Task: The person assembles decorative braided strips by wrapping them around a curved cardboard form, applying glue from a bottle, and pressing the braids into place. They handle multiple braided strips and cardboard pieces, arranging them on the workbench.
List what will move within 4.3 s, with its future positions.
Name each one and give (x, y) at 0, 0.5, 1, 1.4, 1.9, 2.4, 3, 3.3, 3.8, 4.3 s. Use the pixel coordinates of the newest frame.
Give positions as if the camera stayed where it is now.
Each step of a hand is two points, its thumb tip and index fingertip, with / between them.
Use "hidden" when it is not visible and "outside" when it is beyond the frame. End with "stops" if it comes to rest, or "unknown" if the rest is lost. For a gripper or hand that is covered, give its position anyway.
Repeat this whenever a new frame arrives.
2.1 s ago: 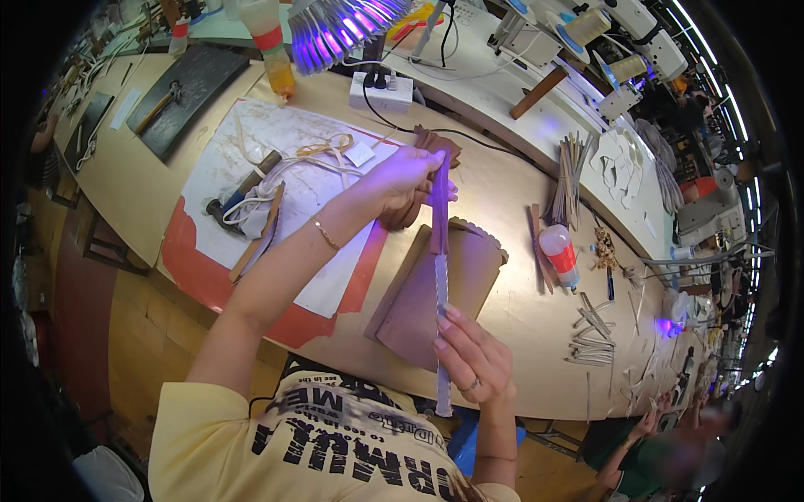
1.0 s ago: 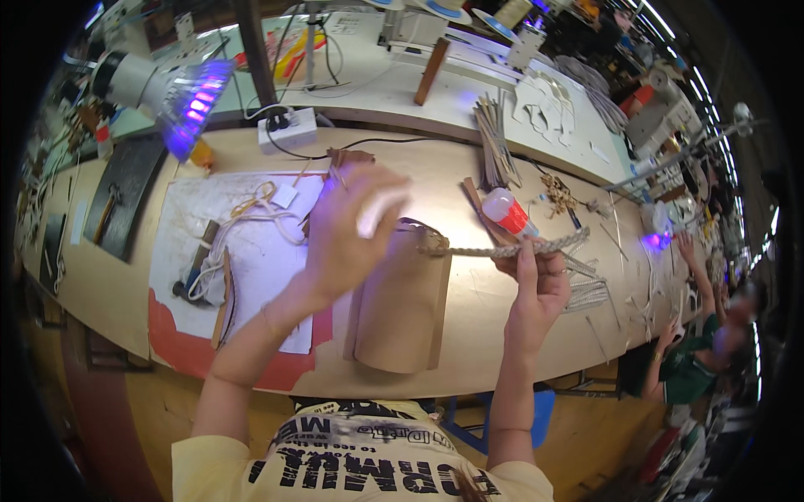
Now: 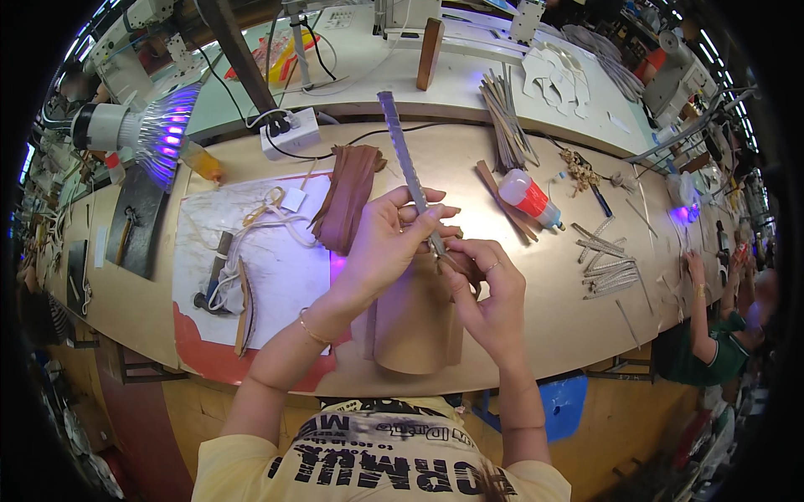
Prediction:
silver braided strip with grey backing: (410, 176) (437, 216) (426, 207) (425, 194) (340, 150) (401, 224) (416, 239) (418, 237) (455, 246) (434, 237)
brown leather strip: (460, 265) (477, 310) (461, 256) (456, 255) (438, 307) (468, 314) (468, 284) (470, 285) (473, 308) (488, 311)
left hand: (441, 206)/(440, 195) (456, 232)/(451, 217) (457, 230)/(442, 226) (452, 223)/(439, 221) (368, 162)/(369, 170) (414, 253)/(422, 263) (437, 279)/(439, 292) (462, 297)/(455, 305) (468, 329)/(461, 334) (452, 290)/(450, 300)
right hand: (444, 270)/(453, 240) (467, 263)/(459, 258) (449, 274)/(453, 265) (447, 274)/(446, 272) (460, 303)/(453, 295) (484, 317)/(479, 311) (483, 285)/(468, 286) (445, 348)/(486, 330) (478, 340)/(484, 340) (573, 303)/(581, 304)

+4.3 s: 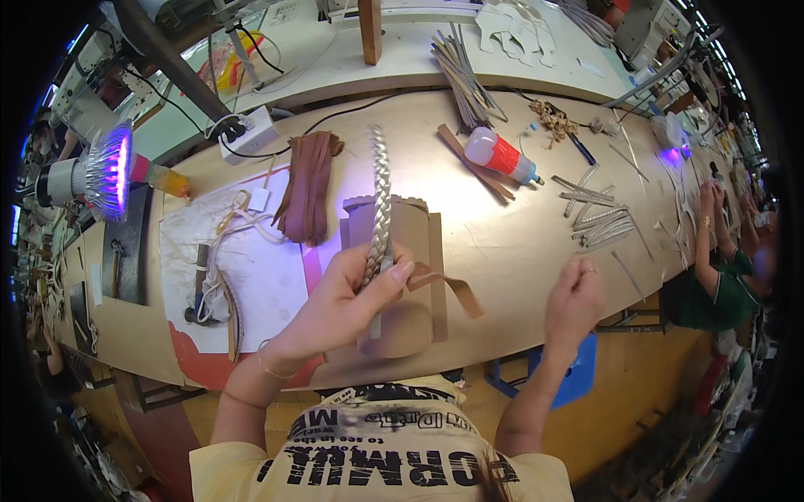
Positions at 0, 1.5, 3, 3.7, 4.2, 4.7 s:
silver braided strip with grey backing: (381, 213) (394, 206) (402, 236) (395, 253) (405, 245) (402, 244)
brown leather strip: (450, 285) (565, 237) stops
glue bottle with red label and blue cap: (501, 154) (501, 154) (501, 154) (526, 197) (419, 201) (414, 212)
left hand: (407, 267)/(410, 277) (384, 226)/(344, 163) (375, 224)/(383, 211) (389, 228)/(399, 211) (384, 214)/(395, 203) (386, 213)/(394, 203)
right hand: (561, 262)/(570, 262) (437, 246)/(418, 228) (502, 188)/(521, 154) (510, 196)/(527, 164) (399, 222)/(426, 185) (402, 225)/(424, 197)

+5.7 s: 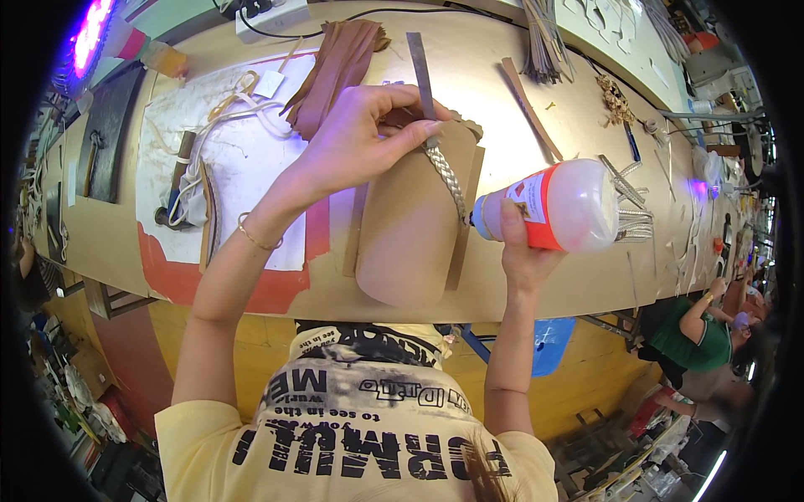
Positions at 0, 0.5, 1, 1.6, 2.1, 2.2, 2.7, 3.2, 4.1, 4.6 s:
silver braided strip with grey backing: (438, 161) (439, 166) (458, 164) (448, 199) (447, 203) (445, 204) (449, 204) (447, 208) (441, 213) (441, 212)
glue bottle with red label and blue cap: (546, 207) (538, 209) (549, 178) stops
left hand: (433, 128)/(442, 116) (432, 136)/(436, 117) (383, 160)/(392, 125) (413, 217)/(414, 202) (409, 223)/(416, 208) (408, 222)/(417, 206) (415, 229)/(422, 203) (410, 237)/(417, 212) (405, 240)/(415, 215) (401, 239)/(415, 214)
right hand: (497, 200)/(533, 184) (499, 207)/(521, 197) (551, 179)/(568, 181) (480, 198)/(523, 172) (482, 212)/(478, 208) (477, 214)/(474, 216) (445, 238)/(459, 236) (472, 209)/(477, 211) (462, 214)/(470, 206) (454, 211)/(465, 207)

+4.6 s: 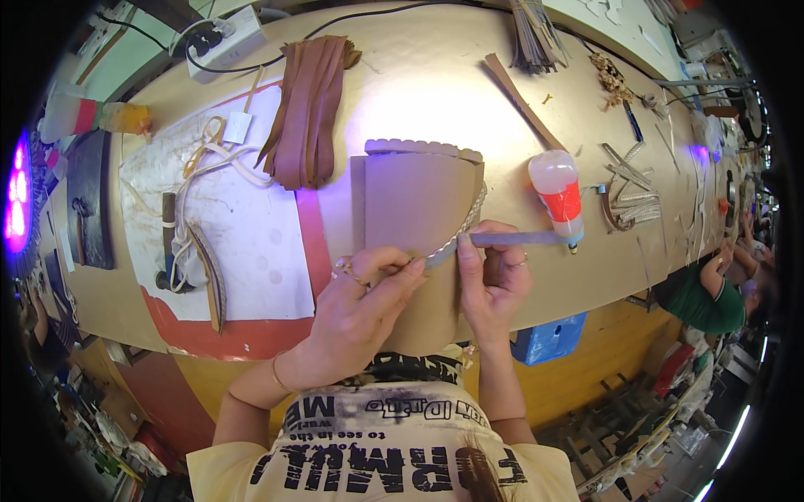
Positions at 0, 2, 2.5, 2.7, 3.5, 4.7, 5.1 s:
left hand: (408, 284)/(420, 261) (423, 298)/(441, 255) (425, 297)/(432, 255) (430, 297)/(435, 251) (419, 310)/(429, 269) (445, 309)/(440, 247) (435, 303)/(442, 245)
right hand: (460, 243)/(470, 238) (468, 235)/(470, 233) (460, 229)/(465, 231) (457, 228)/(463, 228) (466, 235)/(470, 234) (460, 228)/(478, 206) (474, 225)/(470, 216)

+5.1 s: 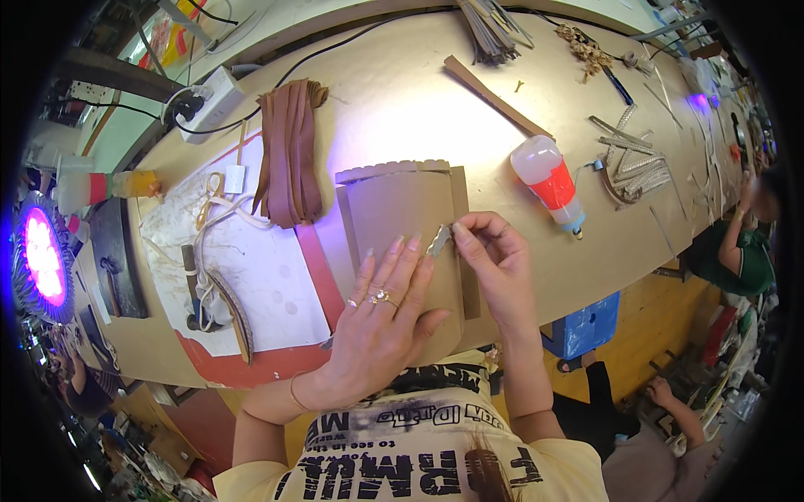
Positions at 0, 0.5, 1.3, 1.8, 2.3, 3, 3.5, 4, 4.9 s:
silver braided strip with grey backing: (435, 247) (403, 258) (386, 273) (432, 298) (436, 278) (441, 267) (445, 264) (441, 260) (457, 278)
glue bottle with red label and blue cap: (549, 183) (549, 183) (549, 183) (549, 183) (549, 183) (549, 183) (549, 183) (549, 183) (629, 206)
left hand: (435, 313)/(426, 257) (392, 280)/(388, 235) (346, 245)/(359, 231) (378, 241)/(355, 191) (389, 226)/(374, 195) (425, 287)/(422, 237) (414, 266)/(405, 209) (401, 248)/(396, 194) (447, 217)/(445, 204)
right hand: (457, 231)/(454, 223) (419, 238)/(418, 234) (402, 293)/(397, 269) (438, 296)/(440, 294) (440, 272)/(449, 280) (451, 282)/(469, 277) (446, 280)/(461, 273) (489, 236)/(520, 202) (616, 213)/(611, 197)

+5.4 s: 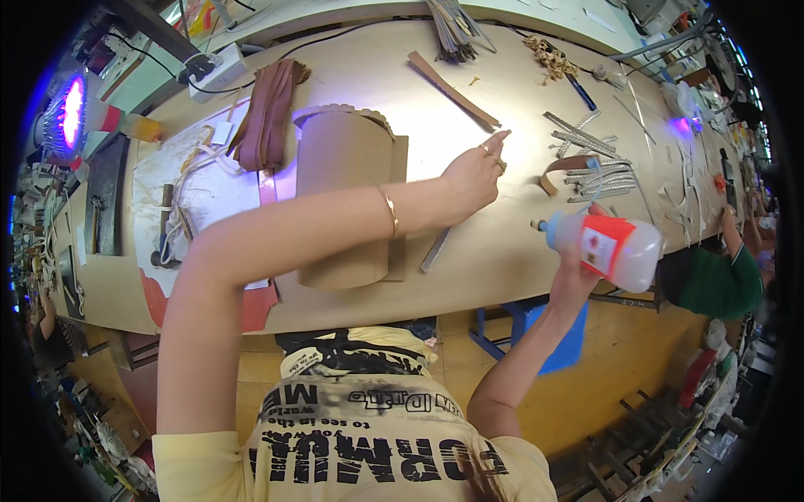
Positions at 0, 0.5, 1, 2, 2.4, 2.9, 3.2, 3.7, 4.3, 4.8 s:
silver braided strip with grey backing: (436, 248) (468, 197) (467, 197) (464, 206) (472, 190) (474, 191) (476, 191) (476, 191) (463, 219) (464, 221)
glue bottle with red label and blue cap: (603, 246) (588, 231) (551, 213) (544, 193) (519, 162) (503, 142) (518, 132) (519, 127) (513, 149) (493, 172)
left hand: (465, 187)/(472, 175) (461, 277)/(457, 226) (469, 271)/(458, 217) (468, 281)/(459, 223) (477, 259)/(465, 206) unknown
right hand: (564, 239)/(599, 209) (566, 245)/(602, 206) (524, 216)/(559, 193) (518, 180)/(547, 172) (500, 154)/(522, 148) (494, 138)/(513, 130) (507, 124)/(528, 120) (508, 120)/(531, 115) (501, 139)/(524, 134) (486, 167)/(506, 156)

